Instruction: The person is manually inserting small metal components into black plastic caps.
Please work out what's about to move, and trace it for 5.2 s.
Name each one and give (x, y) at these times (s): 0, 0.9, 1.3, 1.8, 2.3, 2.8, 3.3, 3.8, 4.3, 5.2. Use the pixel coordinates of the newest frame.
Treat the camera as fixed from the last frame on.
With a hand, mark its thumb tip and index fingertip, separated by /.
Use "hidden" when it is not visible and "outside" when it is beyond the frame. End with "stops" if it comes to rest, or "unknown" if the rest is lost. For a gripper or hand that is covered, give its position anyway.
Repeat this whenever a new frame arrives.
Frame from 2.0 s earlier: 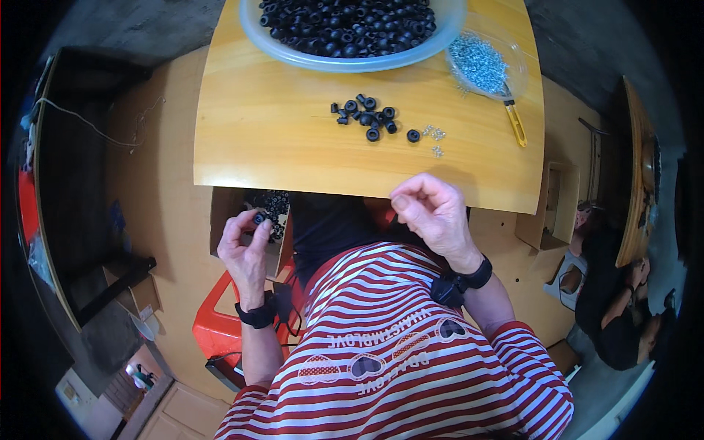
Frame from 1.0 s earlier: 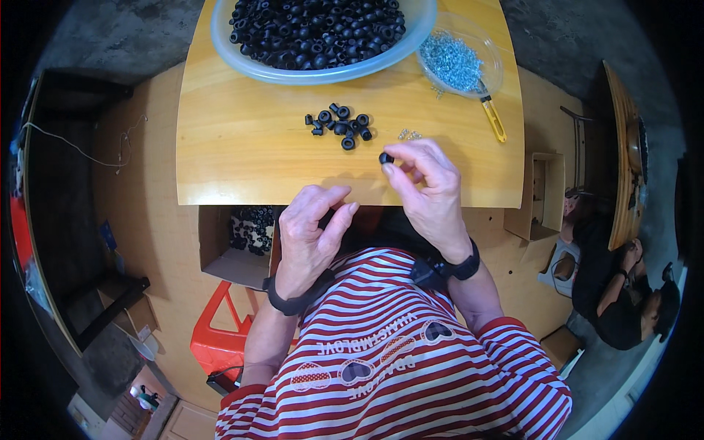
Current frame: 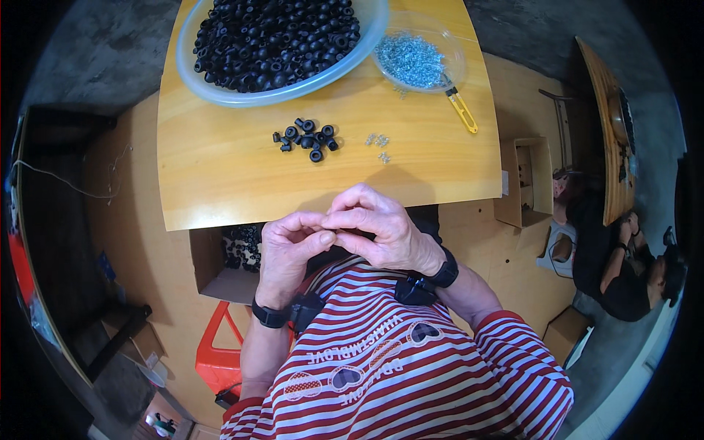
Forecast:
right hand: (340, 238)/(328, 224) (389, 167)/(393, 159) (387, 167)/(392, 158) (386, 164)/(392, 159) (385, 169)/(390, 161) (382, 172)/(388, 161) (384, 167)/(387, 160) (381, 172)/(382, 152) (387, 168)/(372, 154) (387, 168)/(387, 155)

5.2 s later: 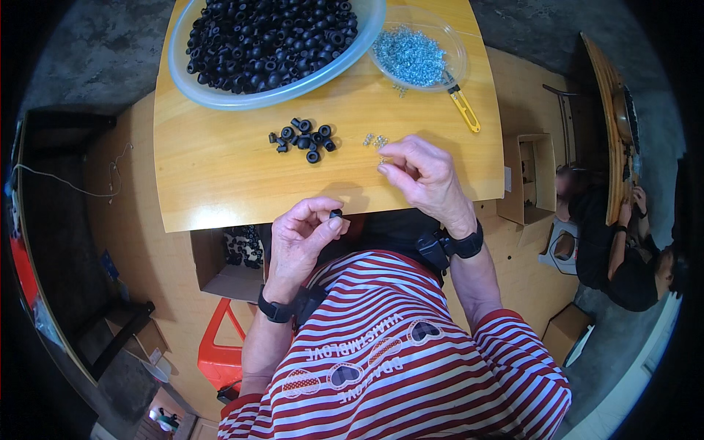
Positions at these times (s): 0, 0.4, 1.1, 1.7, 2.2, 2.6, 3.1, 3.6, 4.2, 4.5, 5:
round black plastic cap: (336, 213) (334, 214) (336, 222) (342, 226) (338, 226) (338, 227) (318, 217) (307, 219) (317, 220) (323, 220) (333, 220)
small metal spring: hidden (406, 154) (344, 221) hidden hidden hidden hidden hidden hidden hidden hidden
small black plastic plunger: (282, 148) (282, 148) (282, 148) (282, 148) (282, 148) (282, 148) (282, 148) (303, 162) (330, 180) (344, 189) (351, 202)
left hand: (338, 220)/(339, 204) (337, 222)/(338, 203) (342, 235)/(333, 209) (346, 238)/(341, 218) (344, 238)/(339, 218) (343, 240)/(338, 218) (324, 229)/(317, 209) (313, 233)/(302, 212) unknown
right hand: (386, 169)/(386, 155) (406, 163)/(405, 149) (356, 222)/(349, 217) (349, 227)/(351, 220) (346, 223)/(346, 217) (341, 223)/(347, 217) (323, 167)/(314, 151) (302, 161)/(291, 153) (335, 201)/(329, 191) (350, 193)/(348, 180) (359, 203)/(347, 196)

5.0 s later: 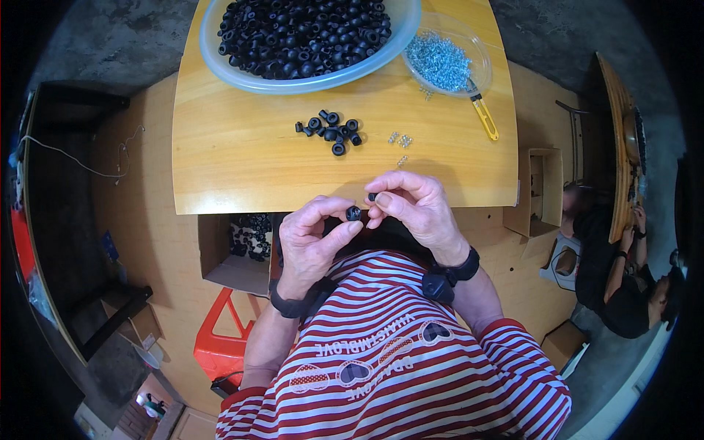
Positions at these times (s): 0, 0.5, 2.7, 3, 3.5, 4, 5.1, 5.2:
round black plastic cap: (353, 213) (352, 215) (363, 223) (364, 222) (368, 225) stops
small black plastic plunger: (373, 197) (374, 206) (371, 222) (371, 220) (376, 223) (379, 226) (383, 227) (386, 223)
left hand: (359, 227)/(353, 204) (355, 228)/(352, 205) (369, 232)/(364, 212) (370, 233)/(366, 211) (372, 234)/(369, 214) (376, 241)/(372, 218) stops
right hand: (380, 199)/(368, 191) (384, 207)/(372, 196) (379, 222)/(377, 219) (381, 220)/(377, 218) (386, 223)/(382, 222) (388, 226)/(386, 223) (391, 226)/(386, 220) (394, 222)/(389, 216)

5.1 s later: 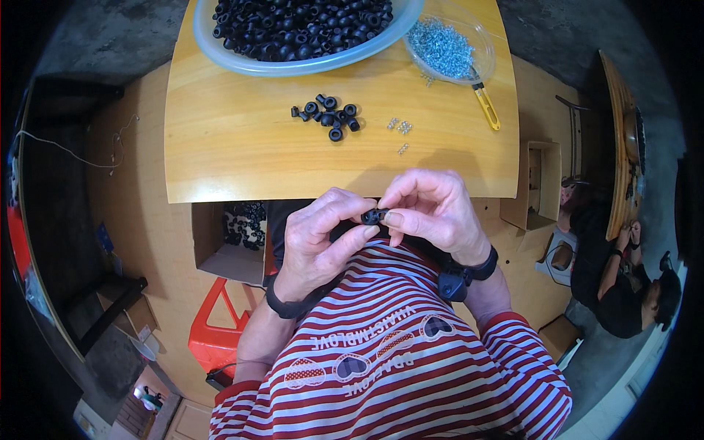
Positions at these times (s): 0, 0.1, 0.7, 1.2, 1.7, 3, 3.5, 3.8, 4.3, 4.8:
round black plastic cap: (370, 218) (368, 218) (365, 213) (366, 212) (365, 211) (367, 222) (381, 234) (381, 242) hidden hidden
small black plastic plunger: (382, 214) (385, 210) (383, 204) (380, 208) (380, 208) (375, 222) (390, 236) hidden hidden hidden
left hand: (375, 231)/(372, 207) (373, 233)/(371, 207) (369, 230)/(368, 206) (370, 229)/(369, 205) (371, 222)/(369, 200) (370, 235)/(373, 212) (380, 250)/(381, 224) (382, 258)/(386, 231) (374, 254)/(375, 232) (376, 256)/(374, 237)
right hand: (390, 214)/(385, 208) (394, 210)/(388, 203) (393, 206)/(387, 195) (392, 208)/(384, 198) (389, 213)/(386, 202) (384, 226)/(383, 217) (388, 237)/(372, 217) (385, 249)/(375, 239) (369, 242)/(363, 245) (366, 257)/(343, 247)

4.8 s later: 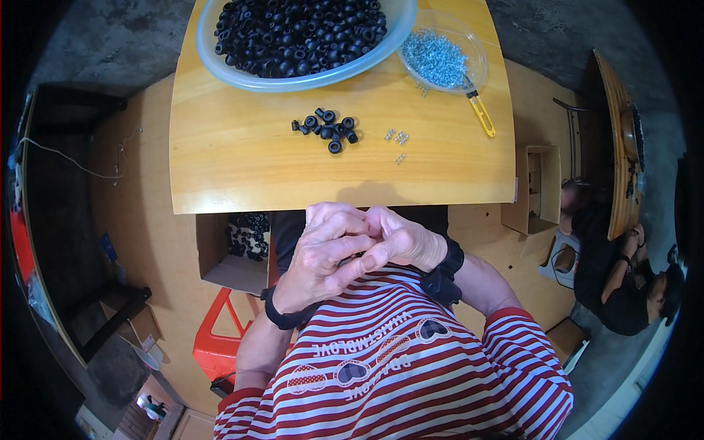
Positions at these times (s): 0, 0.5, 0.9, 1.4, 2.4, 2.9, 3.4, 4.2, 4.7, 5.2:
round black plastic cap: hidden hidden hidden (359, 224) (353, 225) (355, 226) (359, 227) (363, 239) (366, 246) hidden
left hand: (376, 263)/(374, 245) (370, 261)/(366, 245) (368, 260)/(369, 236) (354, 236)/(355, 214) (361, 236)/(356, 209) (363, 238)/(355, 213) (365, 238)/(361, 214) (367, 243)/(363, 219) (375, 251)/(371, 236) (369, 253)/(365, 237)
right hand: (366, 264)/(344, 255) (355, 260)/(338, 255) (363, 253)/(352, 249) (350, 237)/(363, 226) (369, 221)/(363, 220) (375, 224)/(368, 219) (372, 221)/(369, 218) (361, 226)/(359, 228) (371, 243)/(357, 246) (360, 251)/(339, 244)

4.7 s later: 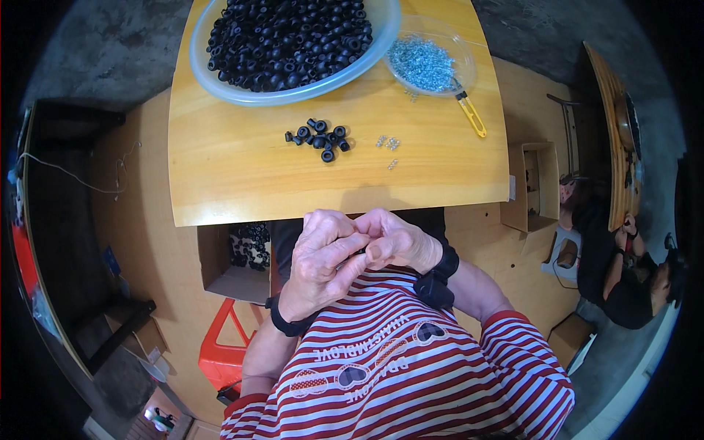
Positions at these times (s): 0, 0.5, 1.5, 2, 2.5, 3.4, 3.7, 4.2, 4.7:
round black plastic cap: (328, 156) (328, 156) (328, 156) (328, 156) (328, 156) (331, 159) (331, 190) (341, 203) (352, 216)
left hand: (371, 256)/(367, 241) (366, 258)/(361, 242) (364, 265)/(359, 245) (350, 267)/(348, 250) (232, 254)/(222, 247) (339, 167)/(325, 157) (333, 200)/(326, 181) (354, 227)/(348, 207) (353, 228)/(348, 206)
right hand: (366, 248)/(354, 251) (357, 256)/(336, 251) (358, 261)/(329, 254) (349, 258)/(340, 267) (361, 200)/(368, 207) (354, 184)/(361, 184) (358, 184)/(364, 184) (349, 214)/(355, 216) (396, 172)/(395, 163)

